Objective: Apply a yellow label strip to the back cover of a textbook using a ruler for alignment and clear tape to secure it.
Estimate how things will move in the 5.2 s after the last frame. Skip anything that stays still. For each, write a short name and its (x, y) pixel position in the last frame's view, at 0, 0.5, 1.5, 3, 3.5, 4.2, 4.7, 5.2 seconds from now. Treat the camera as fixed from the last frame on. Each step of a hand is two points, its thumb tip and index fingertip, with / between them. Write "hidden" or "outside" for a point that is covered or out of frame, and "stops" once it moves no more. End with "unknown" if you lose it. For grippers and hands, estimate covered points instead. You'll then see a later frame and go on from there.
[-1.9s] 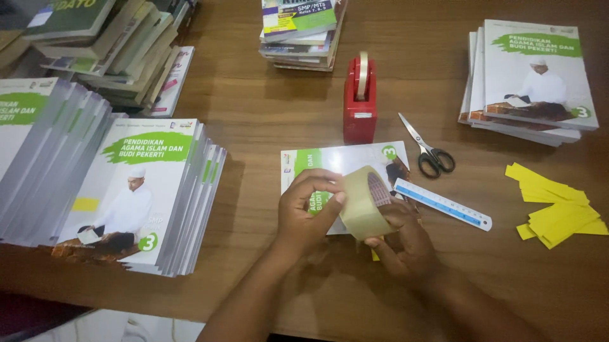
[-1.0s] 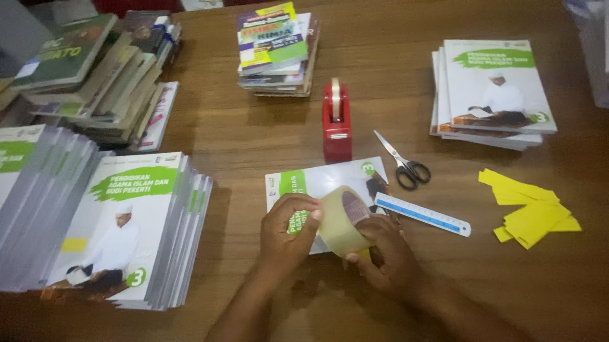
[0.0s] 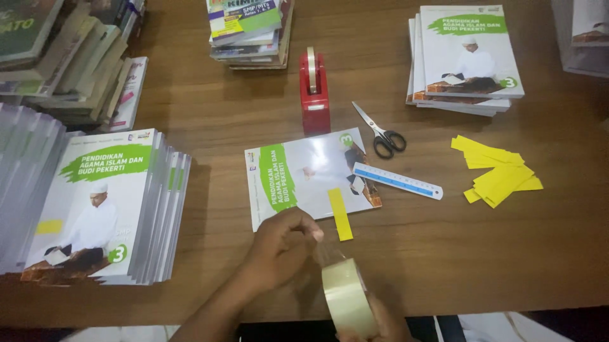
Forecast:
clear packing tape roll: (348, 299) (367, 289) (360, 292) (357, 257) (353, 255) (352, 252) stops
left hand: (315, 237)/(316, 240) (344, 217)/(341, 221) (332, 225)/(326, 232) (330, 189)/(330, 194) (329, 189)/(328, 192) (328, 188)/(328, 193) (327, 190)/(314, 195) (318, 225)/(331, 188)
right hand: (338, 335)/(348, 293) (361, 315)/(360, 288) (362, 333)/(360, 297) (358, 272)/(354, 253) (354, 269)/(351, 254) (350, 264)/(349, 245) (354, 278)/(355, 252) (353, 280)/(357, 262)

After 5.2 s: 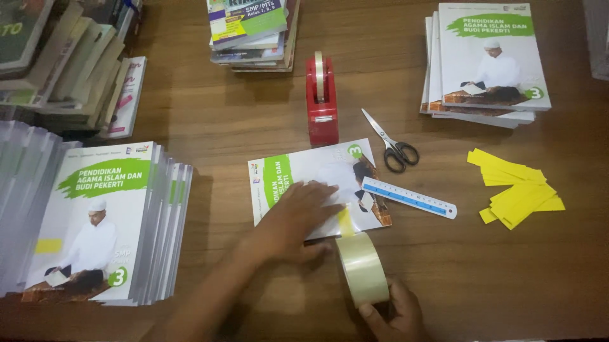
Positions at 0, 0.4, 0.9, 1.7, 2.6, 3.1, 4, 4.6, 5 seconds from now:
clear packing tape roll: (363, 269) (360, 271) (362, 282) (363, 281) (364, 281) (364, 281) (365, 281) (362, 284) (366, 289)
left hand: (328, 246)/(342, 207) (334, 241)/(351, 211) (334, 242)/(352, 216) (336, 242)/(342, 193) (333, 244)/(342, 194) (333, 244)/(342, 193) (335, 244)/(348, 202) (314, 244)/(315, 220) (312, 240)/(313, 221)
right hand: (363, 304)/(367, 283) (363, 304)/(364, 286) (367, 314)/(363, 292) (367, 313)/(363, 284) (370, 315)/(366, 296) (369, 314)/(365, 292) (370, 315)/(367, 288) (369, 315)/(364, 303) (372, 323)/(369, 315)

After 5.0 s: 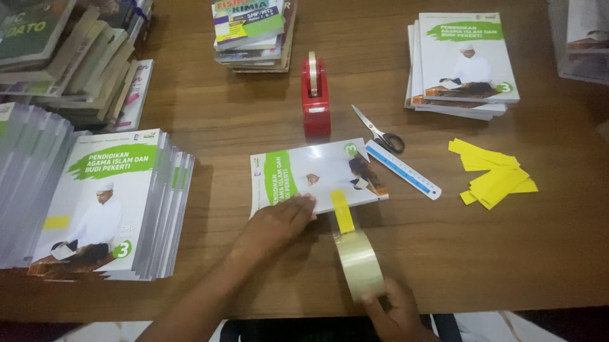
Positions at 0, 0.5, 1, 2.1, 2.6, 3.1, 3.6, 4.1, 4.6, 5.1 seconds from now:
clear packing tape roll: (360, 265) (385, 280) (348, 231) (346, 218) (349, 239) (349, 240) (346, 241) (347, 243) (346, 239) (347, 232)
green and white textbook: (317, 181) (336, 252) (323, 240) stops
yellow label strip: (343, 211) (361, 216) (332, 193) stops
left hand: (309, 219)/(310, 201) (311, 222)/(315, 208) (299, 206)/(303, 194) (322, 231)/(313, 187) (321, 230)/(312, 189) (320, 248)/(332, 173) (321, 239)/(334, 173) (321, 238)/(337, 176) (326, 233)/(345, 202) (328, 235)/(344, 199)
right hand: (365, 294)/(362, 290) (393, 321)/(386, 287) (354, 255)/(347, 243) (353, 240)/(352, 228) (354, 246)/(350, 243) (352, 263)/(352, 241) (352, 268)/(349, 248) (353, 268)/(350, 248) (353, 260)/(347, 245) (357, 256)/(353, 237)

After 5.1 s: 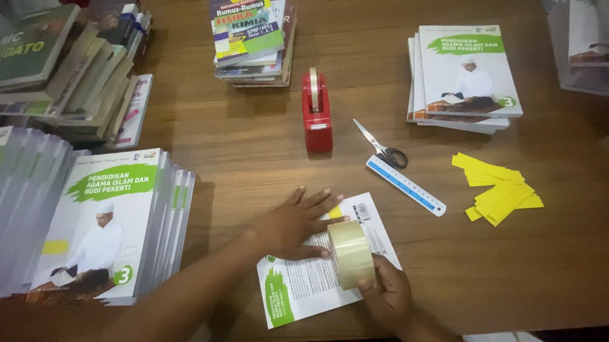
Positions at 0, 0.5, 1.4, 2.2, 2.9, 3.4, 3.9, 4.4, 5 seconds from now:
clear packing tape roll: (350, 254) (348, 251) (308, 239) (265, 253) (253, 262) (251, 265) (250, 262) (241, 268) (241, 271)
green and white textbook: (327, 258) (327, 258) (305, 232) (281, 238) (267, 255) stops
black-handled scissors: (381, 148) (381, 148) (381, 148) (381, 156) (358, 290) outside (299, 324) (288, 317) (289, 319)
blue and white ruler: (406, 185) (406, 185) (398, 199) (401, 213) stops
yellow label strip: (335, 212) (335, 212) (342, 218) (317, 243) (305, 270) stops
left hand: (330, 257)/(346, 218) (322, 266)/(335, 204) (305, 270)/(286, 222) (261, 269)/(241, 237) (236, 278)/(232, 249) (237, 277)/(231, 249) (234, 276)/(229, 249) (225, 280)/(224, 253) (224, 281)/(224, 257)
right hand: (361, 279)/(356, 258) (357, 287)/(372, 240) (393, 204)/(397, 196) (379, 173)/(395, 182) (373, 307)/(355, 309) outside (311, 335)/outside (296, 335)/outside (295, 328)/outside

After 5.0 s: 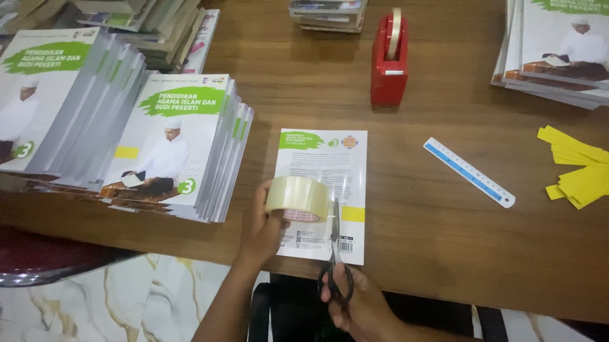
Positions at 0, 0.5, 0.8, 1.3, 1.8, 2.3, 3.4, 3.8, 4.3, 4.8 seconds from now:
clear packing tape roll: (298, 199) (280, 193) (280, 194) (428, 109) (454, 86) (453, 79) (438, 98) stops
green and white textbook: (321, 194) (321, 194) (321, 194) (321, 194) (321, 194) (321, 194) (318, 188) (313, 182) (314, 180) (319, 180)
black-handled scissors: (336, 252) (330, 256) (400, 256) (508, 106) (518, 102) (484, 101) (432, 81) (441, 95) stops
yellow label strip: (353, 214) (353, 214) (353, 214) (353, 214) (353, 214) hidden (354, 197) (349, 189) (351, 187) (360, 166)
left hand: (281, 205)/(281, 185) (264, 194)/(262, 180) (264, 190)/(268, 182) (408, 107)/(387, 103) (446, 85)/(420, 91) (451, 93)/(429, 95) (326, 179)/(316, 148) (324, 170)/(313, 142) (324, 167)/(312, 140) (318, 169)/(294, 145)
right hand: (340, 262)/(324, 281) (345, 264)/(309, 282) (393, 286)/(377, 261) (486, 122)/(498, 113) (491, 121)/(502, 120) (485, 132)/(497, 116) (425, 134)/(431, 108) (335, 250)/(348, 175) (335, 242)/(348, 180) (357, 202)/(378, 164)

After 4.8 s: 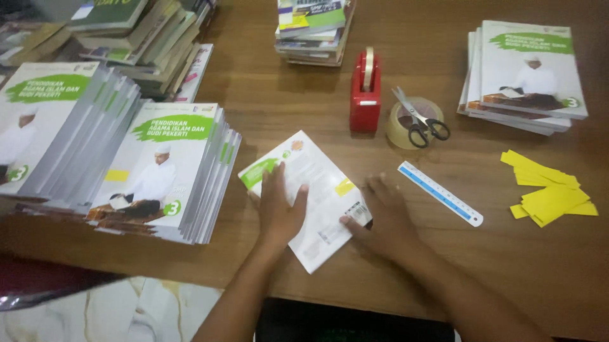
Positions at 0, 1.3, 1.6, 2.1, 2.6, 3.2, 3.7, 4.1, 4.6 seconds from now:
green and white textbook: (306, 199) (347, 185) (397, 150) (401, 148) (419, 143) (414, 146) stops
yellow label strip: (344, 187) (308, 219) (346, 174) (345, 172) (360, 166) (358, 172) stops
left hand: (305, 190)/(284, 168) (311, 146)/(313, 138) (330, 152)/(334, 140) (349, 163)/(338, 159) (341, 171)/(347, 155) (341, 172)/(345, 164) (343, 181)/(349, 162) stops
right hand: (342, 221)/(363, 186) (371, 199)/(372, 189) (414, 165)/(423, 158) (417, 161)/(428, 155) (434, 156)/(445, 151) (431, 159)/(440, 151) (435, 161)/(447, 155) (434, 164)/(447, 156) (429, 162)/(441, 156)

